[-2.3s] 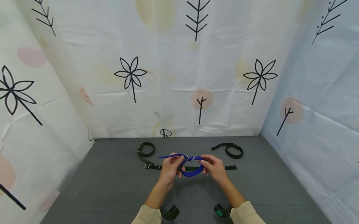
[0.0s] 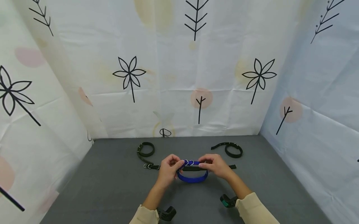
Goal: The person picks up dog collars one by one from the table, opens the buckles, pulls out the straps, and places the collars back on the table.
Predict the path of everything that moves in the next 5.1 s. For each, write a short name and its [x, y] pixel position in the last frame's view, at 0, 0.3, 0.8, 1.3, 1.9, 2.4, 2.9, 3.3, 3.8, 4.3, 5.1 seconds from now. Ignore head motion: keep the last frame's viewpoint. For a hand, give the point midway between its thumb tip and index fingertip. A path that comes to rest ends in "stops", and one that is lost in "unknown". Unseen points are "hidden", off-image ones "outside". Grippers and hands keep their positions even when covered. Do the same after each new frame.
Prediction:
left hand: [182, 163] [181, 165] [174, 160] [154, 152] [146, 163] [146, 177] [147, 174] [146, 173] [143, 167] [167, 155] [203, 151]
right hand: [198, 165] [206, 163] [217, 151] [232, 156] [236, 166] [235, 176] [237, 175] [237, 175] [241, 170] [243, 155] [243, 150]

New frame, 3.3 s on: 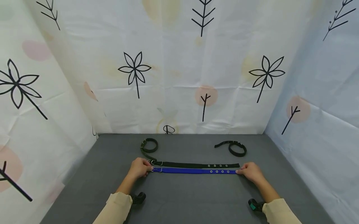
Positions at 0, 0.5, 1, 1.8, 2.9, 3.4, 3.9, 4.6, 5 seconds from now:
black dog collar: [236, 148] [236, 148] [236, 148] [236, 148] [225, 149] [221, 149] [219, 143] [214, 137] [204, 153]
left hand: [150, 170] [146, 163] [171, 152] [207, 149] [215, 150] [213, 149] [211, 140] [205, 136] [195, 152]
right hand: [241, 174] [245, 169] [248, 154] [247, 150] [233, 151] [227, 151] [227, 143] [224, 138] [213, 154]

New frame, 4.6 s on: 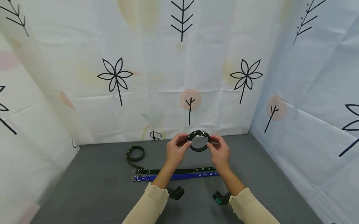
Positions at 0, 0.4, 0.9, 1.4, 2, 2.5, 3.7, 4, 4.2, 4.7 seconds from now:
black dog collar: [199, 141] [190, 157] [184, 170] [182, 168] [181, 169] [181, 167] [177, 167] [178, 166] [179, 166] [180, 163]
left hand: [190, 140] [181, 157] [179, 166] [180, 166] [180, 166] [179, 164] [175, 165] stops
right hand: [208, 141] [199, 157] [193, 168] [185, 163] [182, 165] [184, 161] [178, 164] [178, 164] [180, 162] [185, 156]

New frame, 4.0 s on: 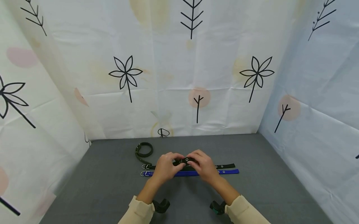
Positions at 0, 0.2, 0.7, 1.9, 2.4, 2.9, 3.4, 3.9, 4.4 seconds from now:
right hand: [186, 162] [187, 160] [193, 153] [195, 151] [194, 155] [193, 157] [195, 155] [194, 158] [195, 158]

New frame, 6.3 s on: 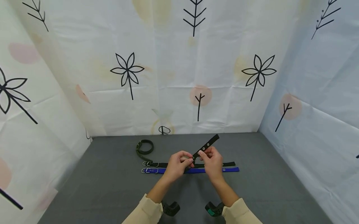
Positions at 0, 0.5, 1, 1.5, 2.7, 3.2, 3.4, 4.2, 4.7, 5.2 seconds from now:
black dog collar: [194, 159] [191, 162] [190, 163] [187, 166] [191, 162] [191, 164] [191, 163] [188, 165] [186, 163] [186, 166]
left hand: [191, 160] [189, 160] [188, 162] [188, 162] [191, 163] [192, 163] [190, 161] [185, 156] [176, 150] [179, 154]
right hand: [200, 153] [193, 156] [192, 158] [189, 161] [194, 158] [194, 158] [193, 159] [191, 161] [195, 161] [194, 165]

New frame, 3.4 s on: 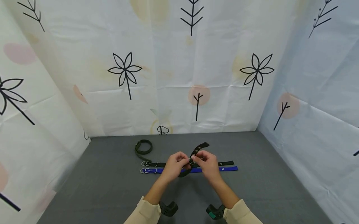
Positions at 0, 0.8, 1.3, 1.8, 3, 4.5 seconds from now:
black dog collar: [190, 163] [186, 164] [184, 162] [185, 165] [186, 170] [187, 175]
left hand: [188, 161] [183, 156] [175, 150] [178, 153] [174, 154] [153, 156]
right hand: [192, 158] [189, 160] [193, 161] [193, 164] [197, 164] [226, 157]

